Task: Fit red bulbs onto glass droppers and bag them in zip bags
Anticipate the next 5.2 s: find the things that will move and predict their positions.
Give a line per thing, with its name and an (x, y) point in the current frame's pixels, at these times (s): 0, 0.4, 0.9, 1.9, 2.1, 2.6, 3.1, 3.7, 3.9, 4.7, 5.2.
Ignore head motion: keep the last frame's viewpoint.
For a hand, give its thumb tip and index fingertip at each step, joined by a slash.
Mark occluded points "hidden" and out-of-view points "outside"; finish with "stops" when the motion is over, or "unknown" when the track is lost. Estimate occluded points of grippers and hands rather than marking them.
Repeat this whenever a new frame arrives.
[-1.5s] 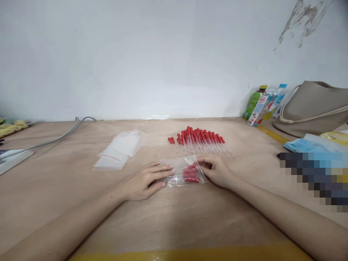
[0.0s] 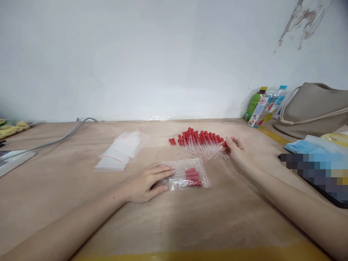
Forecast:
clear zip bag: (186, 174) (186, 174) (187, 174) (180, 179) (176, 182) (167, 165) (157, 145) stops
clear zip bag: (126, 144) (126, 144) (126, 144) (126, 144) (126, 144) (126, 144) (126, 144) (129, 139) (130, 138) (156, 158) (180, 177)
glass dropper with red bulb: (220, 149) (206, 158) (189, 167) (179, 171) (175, 172) hidden hidden hidden hidden hidden hidden
left hand: (166, 189)/(177, 172) (166, 189)/(177, 172) (166, 188)/(177, 171) (154, 175)/(169, 168) (162, 176)/(170, 168) (161, 179)/(173, 166) (148, 149)/(155, 143) unknown
right hand: (226, 135)/(227, 139) (214, 151)/(216, 153) (199, 167)/(200, 163) (199, 179)/(191, 172) (196, 196)/(185, 181) (202, 165)/(200, 168) (201, 168)/(201, 172) (200, 170)/(200, 173) (201, 169)/(199, 172) (201, 156)/(199, 156) (189, 134)/(193, 136)

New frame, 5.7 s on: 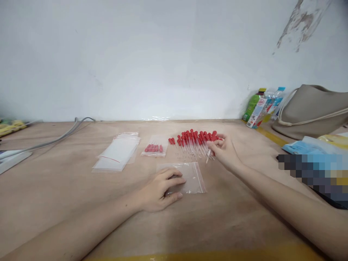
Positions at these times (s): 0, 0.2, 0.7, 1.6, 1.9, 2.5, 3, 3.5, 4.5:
clear zip bag: (180, 178) (182, 177) (185, 175) (186, 175) (189, 177) (190, 176) (190, 175) (190, 176) (187, 173)
glass dropper with red bulb: (210, 149) (216, 157) (198, 168) (188, 176) (191, 179) (188, 179) (188, 179) (188, 180) (185, 178)
glass dropper with red bulb: hidden hidden hidden hidden hidden hidden (194, 135) (218, 154) (187, 173)
left hand: (180, 196)/(188, 182) (181, 196)/(189, 179) (178, 189)/(185, 172) (178, 189)/(186, 174) (176, 189)/(182, 176) (174, 184)/(185, 178) (175, 185)/(185, 179) (174, 185)/(185, 179) (172, 181)/(180, 170)
right hand: (207, 141)/(214, 135) (211, 153)/(220, 146) (209, 162)/(208, 163) (201, 176)/(199, 180) (203, 180)/(202, 179) (199, 139)/(197, 139) (192, 127)/(193, 130) (225, 140)/(226, 146) (200, 170)/(201, 173)

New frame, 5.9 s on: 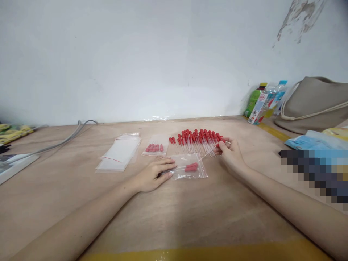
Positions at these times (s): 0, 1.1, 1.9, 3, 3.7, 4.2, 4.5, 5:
glass dropper with red bulb: (213, 149) (183, 163) (183, 165) (183, 165) hidden hidden hidden hidden
glass dropper with red bulb: hidden hidden (197, 138) (207, 149) (185, 162) (181, 164) stops
right hand: (218, 141)/(224, 140) (198, 163)/(193, 166) (197, 135)/(195, 136) (213, 143)/(218, 141) (195, 161)/(195, 160) (199, 164)/(193, 166) (206, 140)/(207, 141) (203, 135)/(205, 138)

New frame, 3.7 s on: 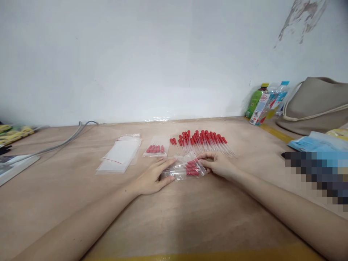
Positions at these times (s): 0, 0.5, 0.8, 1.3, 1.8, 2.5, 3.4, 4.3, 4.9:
clear zip bag: (184, 167) (185, 168) (186, 168) (186, 168) (186, 169) (185, 169) (186, 171) (187, 170) (188, 173)
glass dropper with red bulb: hidden hidden hidden (208, 137) (215, 149) (203, 154) (194, 161) (185, 164) (186, 166)
right hand: (197, 163)/(197, 161) (200, 166)/(194, 167) (208, 141)/(209, 142) (204, 135)/(206, 139) (210, 149)/(223, 135) (207, 150)/(209, 149) (199, 159)/(200, 159) (205, 157)/(200, 159) (205, 157)/(203, 158)

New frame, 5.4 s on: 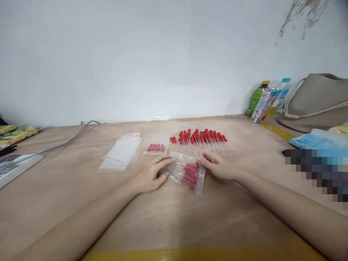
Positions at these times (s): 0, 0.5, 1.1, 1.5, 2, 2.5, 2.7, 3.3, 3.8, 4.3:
clear zip bag: (185, 173) (178, 165) (158, 143) stops
clear zip bag: (127, 146) (127, 146) (128, 144) (128, 143) (127, 147) (167, 157) (177, 175) (181, 180) (171, 179) (172, 170)
glass dropper with red bulb: hidden hidden hidden hidden hidden hidden hidden (190, 138) (197, 135) (202, 154)
left hand: (167, 173)/(176, 161) (174, 161)/(177, 156) (160, 143)/(158, 135) (137, 144)/(133, 140) (127, 148)/(127, 153) (162, 165)/(170, 160) (174, 184)/(184, 172) (180, 184)/(179, 167) (179, 181)/(181, 164) (174, 183)/(185, 176)
right hand: (196, 159)/(203, 164) (192, 157)/(195, 161) (195, 159)/(198, 164) (194, 159)/(197, 165) (194, 160)/(197, 165) (196, 156)/(197, 159) (198, 154)/(198, 156) (187, 131)/(191, 134) (197, 123)/(197, 123) (209, 142)/(211, 145)

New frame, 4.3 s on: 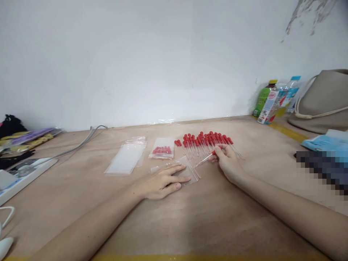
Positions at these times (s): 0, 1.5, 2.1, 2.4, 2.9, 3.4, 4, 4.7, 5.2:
glass dropper with red bulb: (208, 157) (192, 175) (183, 176) stops
glass dropper with red bulb: hidden hidden hidden hidden (198, 134) (210, 154) (184, 171) stops
glass dropper with red bulb: hidden hidden hidden hidden hidden hidden hidden (191, 141) (211, 151)
left hand: (179, 187)/(191, 179) (179, 179)/(185, 167) (181, 183)/(186, 171) (178, 182)/(185, 174) (177, 186)/(187, 172) (178, 185)/(188, 170) unknown
right hand: (215, 145)/(217, 147) (196, 179)/(201, 172) (195, 172)/(193, 169) (196, 141)/(195, 142) (197, 130)/(198, 129) (213, 147)/(219, 146) (196, 170)/(194, 175) (188, 136)/(190, 136) (215, 140)/(219, 139)

